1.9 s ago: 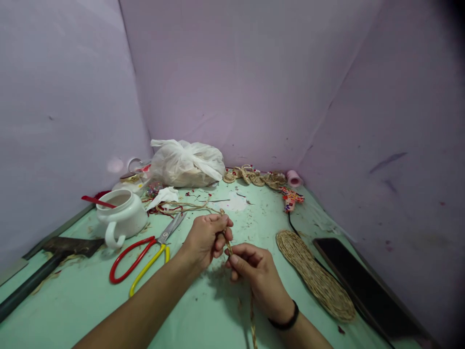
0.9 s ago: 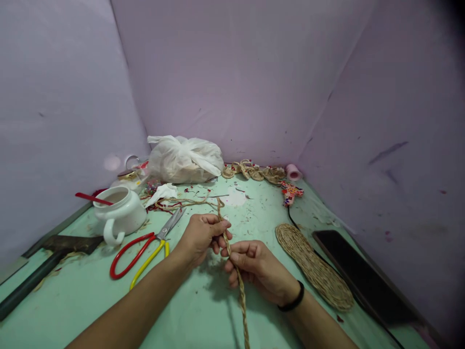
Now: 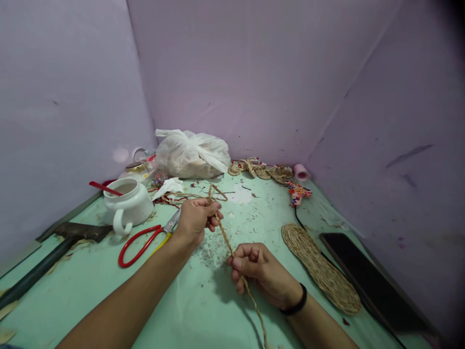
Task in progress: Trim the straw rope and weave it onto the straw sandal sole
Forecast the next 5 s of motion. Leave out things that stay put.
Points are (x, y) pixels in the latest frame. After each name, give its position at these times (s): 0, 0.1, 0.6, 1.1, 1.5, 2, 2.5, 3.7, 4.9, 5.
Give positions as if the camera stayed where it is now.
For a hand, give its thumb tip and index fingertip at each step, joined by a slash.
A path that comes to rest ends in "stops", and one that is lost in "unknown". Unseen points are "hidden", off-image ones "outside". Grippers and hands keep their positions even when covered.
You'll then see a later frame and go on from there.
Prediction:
twisted straw rope: (225, 238) (224, 237) (221, 232) (230, 241) (223, 234) (230, 243) (222, 238) (232, 214) (249, 208) (248, 207)
scissors with red and yellow handles: (161, 233) (161, 233) (161, 233) (161, 233) (161, 233) (161, 233) (161, 233) (163, 235) (215, 251) (214, 251)
left hand: (223, 204)/(220, 211) (222, 203)/(218, 210) (217, 199)/(213, 205) (234, 224)/(230, 231) (222, 211)/(219, 216) (236, 233)/(230, 237) (226, 219)/(218, 224) (151, 250)/(162, 227) (196, 257)/(210, 231) (196, 256)/(210, 231)
right hand: (231, 261)/(233, 267) (230, 258)/(228, 265) (231, 259)/(223, 255) (230, 259)/(224, 259) (229, 267)/(221, 257) (230, 259)/(222, 252) (234, 249)/(228, 259) (243, 243)/(238, 233) (261, 226)/(259, 224) (261, 227)/(258, 225)

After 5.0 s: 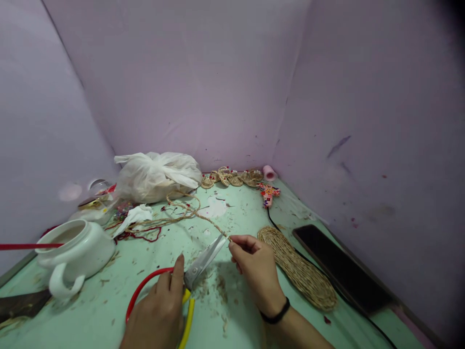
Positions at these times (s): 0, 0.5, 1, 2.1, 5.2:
twisted straw rope: (214, 225) (210, 228) (218, 223) (194, 235) (220, 221)
scissors with red and yellow handles: (184, 285) (184, 285) (134, 274) (119, 274) (156, 238)
left hand: (165, 297)/(182, 260) (168, 298)/(183, 263) (132, 277)/(129, 264) (208, 247)/(206, 255) (164, 260)/(185, 231)
right hand: (229, 243)/(228, 241) (230, 241)/(229, 238) (233, 241)/(233, 235) (198, 281)/(197, 278) (225, 244)/(225, 240)

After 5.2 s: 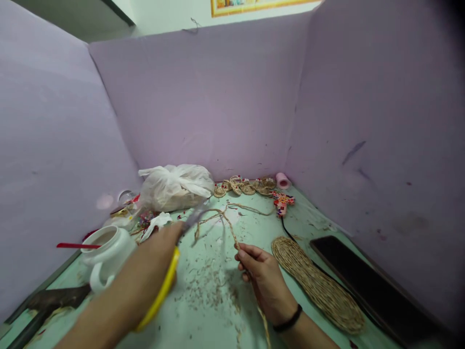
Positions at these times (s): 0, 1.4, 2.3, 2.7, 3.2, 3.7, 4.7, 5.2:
twisted straw rope: (231, 229) (219, 231) (227, 228) (227, 227) (221, 255) (206, 253) (202, 253) (199, 253)
scissors with red and yellow handles: (174, 242) (208, 259) (170, 263) (152, 266) (146, 272) stops
left hand: (181, 264)/(199, 237) (201, 262)/(215, 249) unknown
right hand: (237, 251)/(237, 248) (232, 263)/(228, 251) (234, 254)/(232, 241) (232, 256)/(230, 240) (226, 258)/(219, 270) (211, 293)/(211, 293) (207, 299)/(200, 291) (214, 282)/(203, 295)

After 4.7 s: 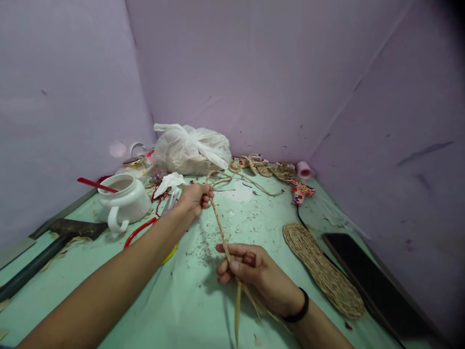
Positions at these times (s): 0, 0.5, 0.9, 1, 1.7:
twisted straw rope: (218, 219) (216, 218) (215, 219) (215, 218) (257, 204)
right hand: (228, 262)/(217, 253) (234, 249)/(219, 256) (224, 267)/(217, 264) (224, 268)/(217, 266) (270, 213)/(257, 216)

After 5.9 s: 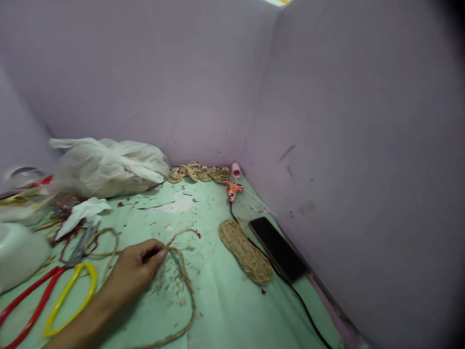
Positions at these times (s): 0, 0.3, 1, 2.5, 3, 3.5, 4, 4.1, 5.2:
twisted straw rope: (178, 257) (155, 253) (140, 186) (128, 211) (129, 210) (120, 226) (118, 230) (120, 232) (131, 220)
woven straw sandal sole: (245, 252) (245, 252) (245, 252) (245, 252) (245, 252) (242, 254) (163, 289) (161, 285) (169, 271)
left hand: (169, 251)/(166, 259) (108, 229)/(107, 235) (65, 218)/(64, 217) (104, 234)/(109, 230) (113, 238)/(118, 234) (141, 252)/(149, 249) (138, 248)/(143, 245) (138, 249)/(143, 243) (159, 232)/(162, 240)

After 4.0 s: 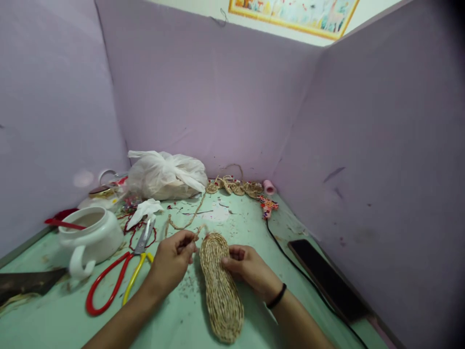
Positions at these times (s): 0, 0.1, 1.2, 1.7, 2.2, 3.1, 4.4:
woven straw sandal sole: (220, 287) (216, 283) (217, 274) (218, 279) (218, 281) (218, 274) (219, 270)
left hand: (197, 244)/(198, 243) (196, 245)/(198, 241) (209, 234)/(209, 242) (193, 246)/(198, 249) (191, 253)/(197, 256) (200, 246)/(203, 245) (204, 245)/(202, 244)
right hand: (222, 259)/(220, 259) (219, 256)/(216, 258) (223, 246)/(221, 247) (226, 246)/(220, 245) (225, 249)/(219, 249) (224, 247)/(225, 245) (225, 244)/(227, 243)

